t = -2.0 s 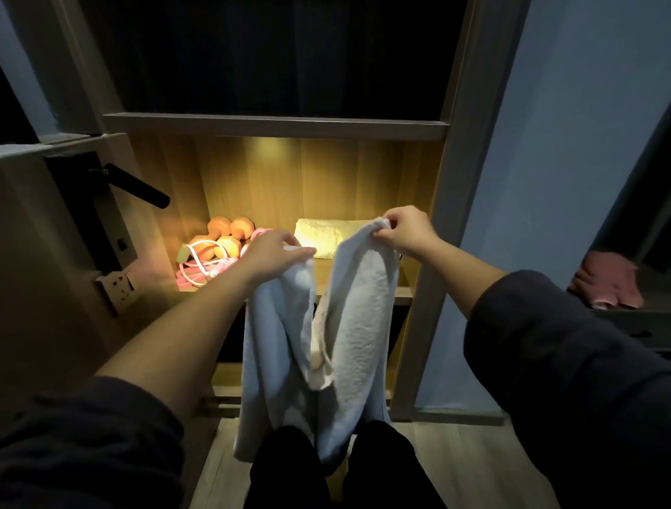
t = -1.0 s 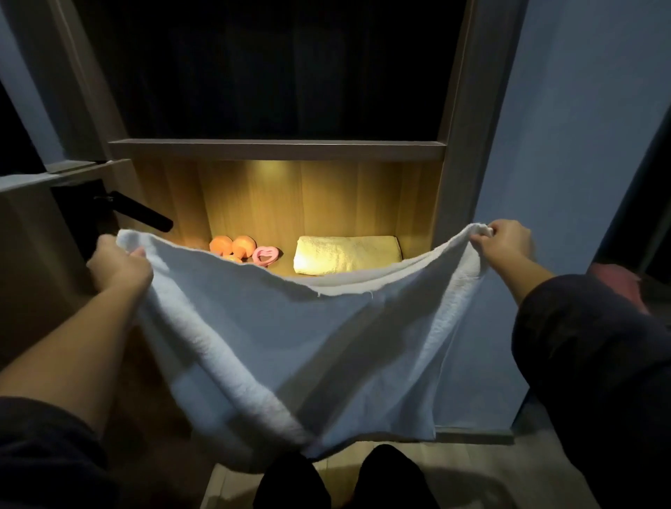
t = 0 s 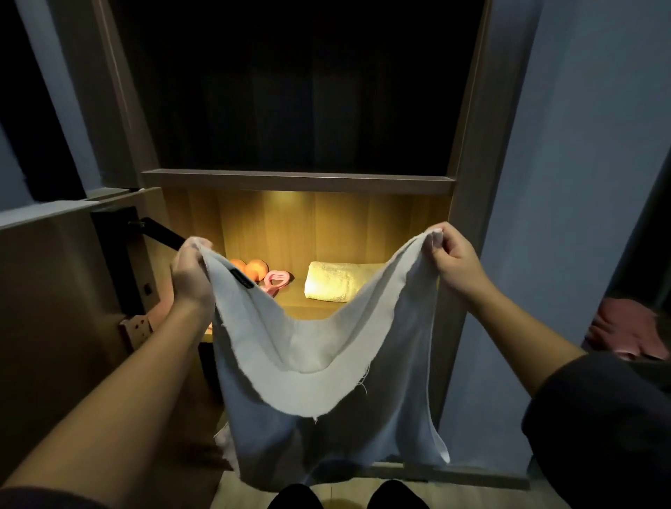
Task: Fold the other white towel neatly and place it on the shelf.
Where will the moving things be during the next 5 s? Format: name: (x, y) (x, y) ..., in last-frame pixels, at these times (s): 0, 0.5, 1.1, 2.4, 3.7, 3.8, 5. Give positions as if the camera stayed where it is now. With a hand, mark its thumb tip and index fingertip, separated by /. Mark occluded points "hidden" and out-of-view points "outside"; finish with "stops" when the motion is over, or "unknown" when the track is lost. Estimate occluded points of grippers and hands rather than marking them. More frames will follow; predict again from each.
white towel with gold logo: (320, 383) (320, 382) (332, 364) (370, 444) (385, 505) outside outside
left hand: (200, 248)/(212, 255) (93, 261)/(109, 254) outside/(27, 235) (343, 229)/(336, 198) outside/(363, 498) outside/(372, 497) outside
right hand: (422, 232)/(417, 239) (515, 225)/(509, 239) (594, 197)/(574, 200) (349, 297)/(342, 273) (393, 399)/(389, 417) unknown

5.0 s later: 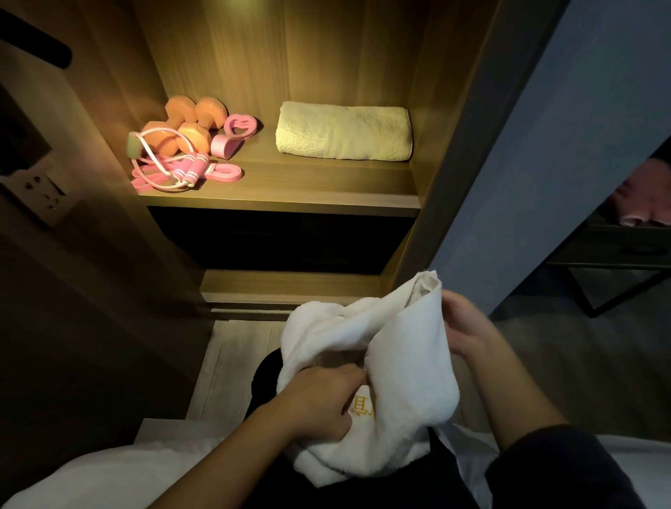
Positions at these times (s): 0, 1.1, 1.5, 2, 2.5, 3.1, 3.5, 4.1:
white towel with gold logo: (377, 378) (365, 388) (362, 389) (357, 390) (358, 392) (364, 383) (364, 392) (363, 376)
left hand: (350, 408)/(367, 381) (355, 377)/(365, 365) (350, 401)/(361, 378) (324, 424)/(318, 413) (342, 444)/(333, 444) (346, 443)/(321, 415) (349, 465)/(336, 420) (324, 429)/(310, 410)
right hand: (414, 295)/(401, 293) (407, 295)/(401, 299) (395, 301)/(392, 305) (378, 308)/(379, 311) (378, 309)/(379, 310) (403, 288)/(395, 288) (406, 300)/(401, 297) (431, 270)/(417, 275)

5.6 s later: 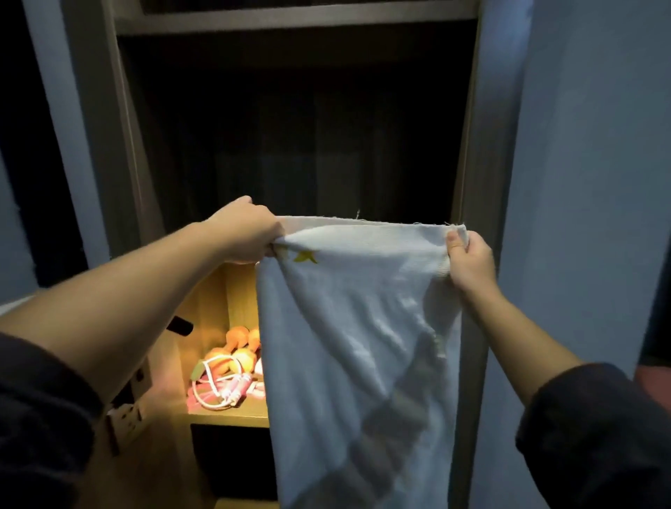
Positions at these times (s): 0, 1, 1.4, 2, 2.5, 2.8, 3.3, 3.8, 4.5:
white towel with gold logo: (365, 362) outside outside outside outside outside (367, 419) (381, 424) (371, 412)
left hand: (281, 250)/(273, 251) outside outside outside outside outside (242, 281)/(235, 288) (256, 373)/(273, 352) (281, 329)/(276, 334)
right hand: (453, 231)/(452, 250) outside outside outside outside (435, 456)/(426, 464) (479, 245)/(469, 260) (461, 252)/(450, 266) (457, 261)/(453, 278)

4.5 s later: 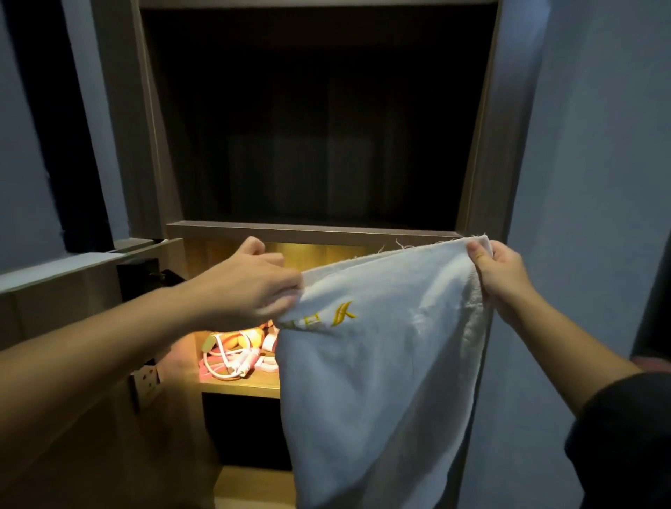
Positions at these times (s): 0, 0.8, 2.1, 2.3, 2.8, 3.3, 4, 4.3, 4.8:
white towel with gold logo: (383, 373) (364, 385) outside outside outside outside outside outside outside
left hand: (303, 292)/(298, 298) (312, 293)/(304, 300) outside outside outside outside outside outside outside
right hand: (467, 240)/(463, 256) (451, 244)/(445, 255) outside outside outside outside outside outside outside

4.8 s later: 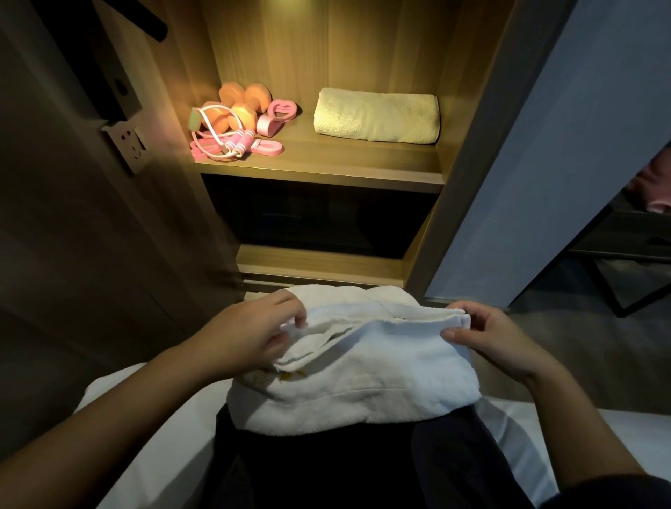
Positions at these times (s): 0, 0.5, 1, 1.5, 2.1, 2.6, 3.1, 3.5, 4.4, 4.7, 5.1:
left hand: (298, 330)/(306, 325) (420, 348)/(423, 324) (409, 347)/(405, 339) (432, 329)/(425, 323) (434, 327)/(437, 321) (433, 331)/(433, 331) (439, 332)/(427, 335) (417, 332)/(416, 316) (272, 338)/(281, 326) (266, 350)/(270, 339) (273, 348)/(265, 337)
right hand: (443, 333)/(436, 323) (443, 343)/(437, 327) (456, 334)/(437, 321) (447, 331)/(448, 322) (447, 337)/(441, 329) (444, 332)/(441, 326) (442, 327)/(440, 328) (435, 344)/(431, 321) (432, 334)/(432, 330) stops

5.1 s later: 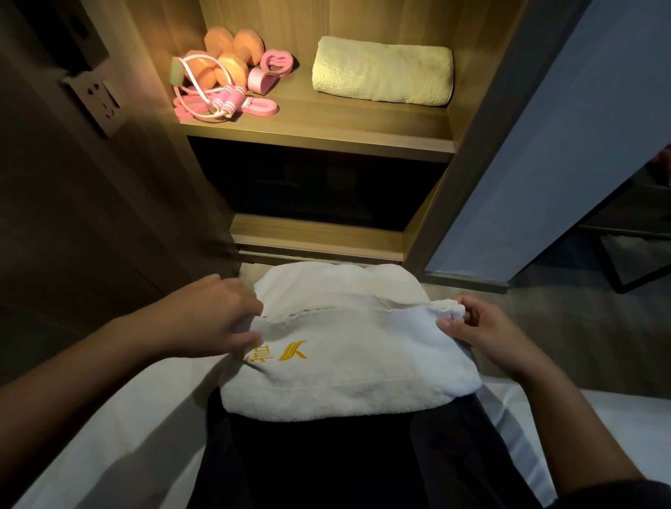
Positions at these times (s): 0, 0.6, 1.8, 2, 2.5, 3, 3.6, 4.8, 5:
white towel with gold logo: (350, 346) (350, 347) (350, 347) (349, 346) (348, 342) (357, 175) (398, 62) (368, 27) (356, 74)
left hand: (267, 335)/(259, 321) (251, 314)/(247, 319) (264, 347)/(268, 329) (253, 364)/(261, 329) (248, 346)/(252, 326) (214, 125)/(209, 103) outside outside outside
right hand: (437, 319)/(436, 317) (436, 320)/(438, 320) (436, 325)/(437, 321) (435, 325)/(436, 321) (445, 315)/(441, 310) (528, 46)/(523, 51) outside outside outside

